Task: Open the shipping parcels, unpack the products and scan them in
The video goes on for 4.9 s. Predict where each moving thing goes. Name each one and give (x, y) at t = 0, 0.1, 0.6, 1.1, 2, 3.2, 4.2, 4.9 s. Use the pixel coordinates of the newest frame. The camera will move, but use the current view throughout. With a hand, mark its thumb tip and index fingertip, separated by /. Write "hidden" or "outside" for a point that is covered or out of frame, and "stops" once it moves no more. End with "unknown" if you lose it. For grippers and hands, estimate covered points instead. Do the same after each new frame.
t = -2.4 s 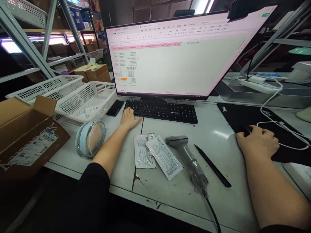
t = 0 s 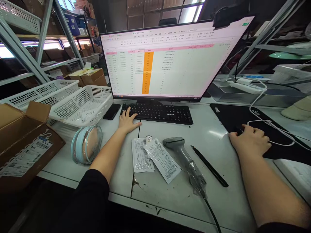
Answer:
gray barcode scanner: (182, 156) (182, 156) (182, 156) (182, 156) (182, 156) (182, 156) (187, 153) (190, 162)
white printed foil sachet: (162, 160) (162, 160) (162, 160) (162, 160) (162, 160) (163, 163) (148, 148) (143, 152)
black computer mouse: (240, 131) (240, 131) (241, 130) (243, 130) (245, 130) (243, 131) (246, 140) (246, 140)
left hand: (140, 123)/(136, 114) (140, 122)/(135, 113) (138, 120)/(133, 111) (137, 121)/(134, 112) (137, 120)/(134, 113) (153, 162)/(156, 141) (143, 140)/(145, 138) (143, 141)/(146, 133)
right hand: (233, 129)/(244, 127) (233, 129)/(244, 127) (236, 128)/(245, 127) (238, 128)/(243, 127) (240, 129)/(244, 128) (238, 129)/(243, 128) (181, 157)/(178, 146) (186, 173)/(180, 147)

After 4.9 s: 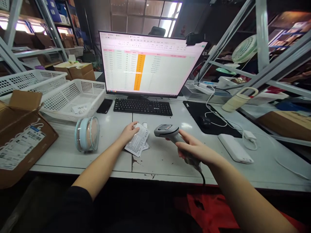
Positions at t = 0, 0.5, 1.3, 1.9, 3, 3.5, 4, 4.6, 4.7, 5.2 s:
gray barcode scanner: (175, 138) (173, 139) (175, 141) (175, 141) (174, 141) (163, 136) (166, 135) (179, 135) (180, 135) (181, 139)
white printed foil sachet: (138, 139) (131, 142) (130, 147) (131, 147) (130, 143) (129, 144) (130, 146) (127, 154) (126, 153) (125, 158)
white printed foil sachet: (145, 146) (145, 146) (145, 146) (145, 146) (145, 146) (145, 146) (145, 146) (145, 146) (145, 146) (140, 140)
left hand: (139, 129)/(140, 123) (132, 130)/(135, 126) (134, 129)/(136, 130) (138, 133)/(137, 133) (133, 130)/(134, 126) (134, 131)/(135, 129) (136, 130)/(135, 132) (135, 135)/(132, 127) (134, 136)/(131, 128) (132, 135)/(132, 129)
right hand: (174, 143)/(168, 129) (170, 139)/(171, 132) (197, 118)/(200, 116) (201, 119)/(202, 117) (174, 131)/(174, 124) (159, 142)/(156, 124) (162, 140)/(159, 122) unknown

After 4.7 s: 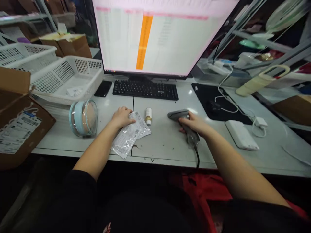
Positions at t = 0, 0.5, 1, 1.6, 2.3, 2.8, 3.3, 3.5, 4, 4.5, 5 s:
gray barcode scanner: (184, 122) (184, 126) (184, 126) (184, 126) (184, 126) (183, 125) (171, 122) (159, 118) (161, 118) (169, 124) (159, 132)
white printed foil sachet: (142, 128) (141, 127) (138, 105) (133, 100) (134, 100) (138, 116) (135, 119) (135, 123) (131, 128) (119, 130) (118, 120)
left hand: (134, 122)/(132, 114) (132, 122)/(133, 115) (131, 103)/(128, 103) (127, 102)/(125, 101) (127, 102)/(125, 101) (132, 102)/(124, 109) (128, 103)/(125, 112) (130, 105)/(126, 113) (132, 109)/(129, 118) (128, 118)/(125, 119) (133, 128)/(133, 122)
right hand: (177, 120)/(177, 115) (204, 107)/(211, 104) (209, 104)/(212, 102) (209, 104)/(212, 103) (210, 103)/(219, 99) (179, 122)/(180, 115) (166, 127)/(165, 108) (155, 126)/(153, 103) (157, 125)/(153, 103) (165, 129)/(163, 116) (156, 138)/(152, 122)

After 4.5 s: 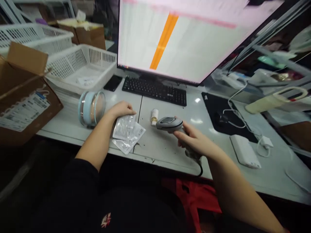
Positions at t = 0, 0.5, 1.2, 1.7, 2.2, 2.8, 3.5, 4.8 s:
gray barcode scanner: (176, 128) (164, 135) (165, 131) (179, 134) (187, 140) stops
white printed foil sachet: (124, 127) (126, 114) stops
left hand: (135, 116)/(131, 117) (138, 127)/(139, 121) (138, 130)/(139, 124) (139, 133)/(140, 129) (141, 133)/(141, 131) (142, 132)/(143, 131) (145, 124)/(144, 127) (147, 121)/(147, 125)
right hand: (173, 133)/(171, 119) (163, 140)/(159, 124) (163, 137)/(159, 119) (177, 134)/(174, 124) (218, 106)/(220, 106) (220, 114)/(225, 113) (219, 113)/(223, 113) (220, 114)/(222, 114)

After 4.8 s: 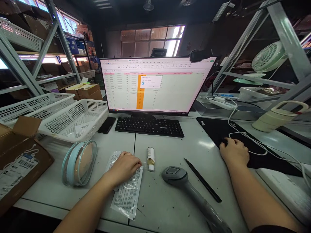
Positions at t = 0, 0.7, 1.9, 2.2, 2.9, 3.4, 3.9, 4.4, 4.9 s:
left hand: (139, 163)/(141, 168) (140, 165)/(141, 169) (140, 167)/(133, 172) (143, 167)/(140, 169) stops

